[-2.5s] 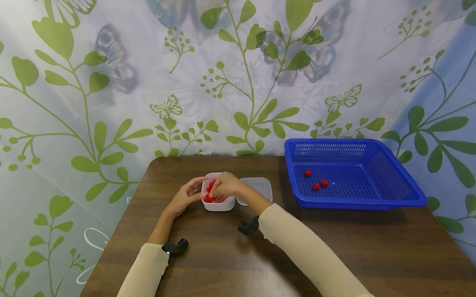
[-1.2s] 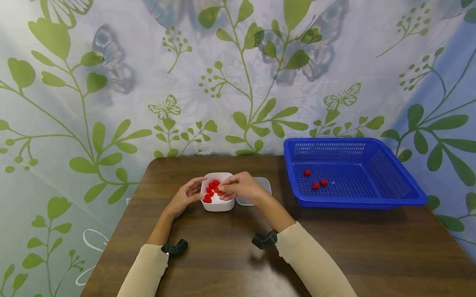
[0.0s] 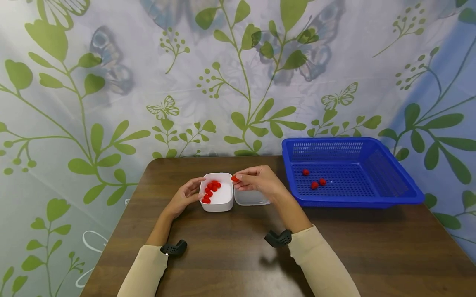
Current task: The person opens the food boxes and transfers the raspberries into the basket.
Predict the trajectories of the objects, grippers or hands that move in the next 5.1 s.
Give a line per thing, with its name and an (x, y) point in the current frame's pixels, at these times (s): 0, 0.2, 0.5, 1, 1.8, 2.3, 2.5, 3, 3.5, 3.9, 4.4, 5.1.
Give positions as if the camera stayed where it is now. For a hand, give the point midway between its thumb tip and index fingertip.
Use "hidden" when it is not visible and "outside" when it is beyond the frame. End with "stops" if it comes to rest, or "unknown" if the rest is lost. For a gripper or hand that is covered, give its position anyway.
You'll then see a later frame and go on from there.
red raspberry: (234, 178) (238, 177) (244, 173) (255, 167) (273, 161) (286, 157) (293, 155) (304, 155) (317, 158) (323, 161) (326, 165) (332, 170)
right hand: (239, 177) (242, 175) (248, 171) (260, 166) (278, 159) (292, 155) (297, 154) (309, 154) (322, 156) (328, 160) (332, 164) (337, 168)

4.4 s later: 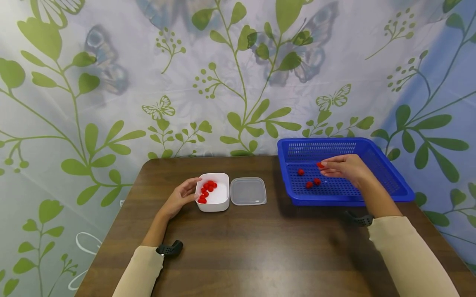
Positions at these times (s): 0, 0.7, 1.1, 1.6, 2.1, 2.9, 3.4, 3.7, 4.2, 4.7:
red raspberry: (321, 165) (326, 170) (326, 173) (327, 179) (327, 181) (321, 175) stops
right hand: (327, 163) (331, 167) (332, 171) (334, 178) (334, 180) (339, 175) (337, 170) (336, 167) (333, 162) (328, 160)

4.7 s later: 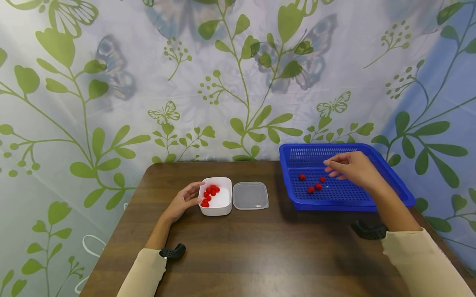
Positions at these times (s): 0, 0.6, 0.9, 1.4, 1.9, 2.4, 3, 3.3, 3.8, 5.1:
right hand: (329, 164) (315, 165) (301, 168) (281, 171) (263, 176) (247, 179) (232, 185) (224, 188) (217, 192) (209, 200)

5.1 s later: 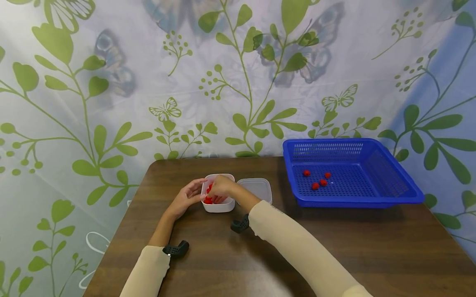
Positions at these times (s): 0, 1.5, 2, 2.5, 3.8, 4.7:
red raspberry: hidden hidden (212, 190) (214, 190) (228, 186) (250, 175)
right hand: (211, 198) (211, 199) (214, 192) (216, 191) (232, 184) (254, 173)

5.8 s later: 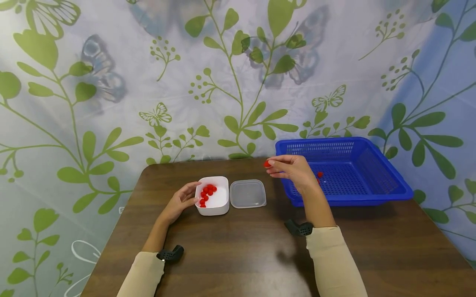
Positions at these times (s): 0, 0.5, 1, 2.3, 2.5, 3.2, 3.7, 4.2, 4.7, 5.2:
red raspberry: (267, 164) (281, 160) (296, 157) (323, 164) (325, 166) (330, 173) (334, 178) (335, 182) stops
right hand: (273, 162) (287, 157) (302, 155) (328, 161) (330, 163) (335, 171) (340, 178) (340, 181) stops

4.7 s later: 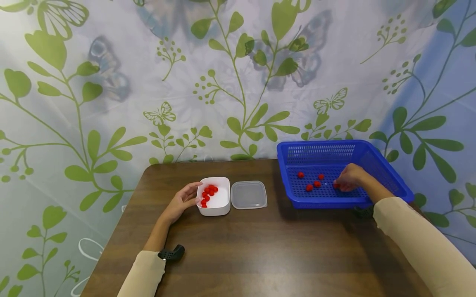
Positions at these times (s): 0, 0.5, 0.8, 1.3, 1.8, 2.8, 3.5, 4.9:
right hand: (341, 185) (341, 185) (341, 183) (341, 174) (337, 168) (322, 168) (295, 175) (244, 187)

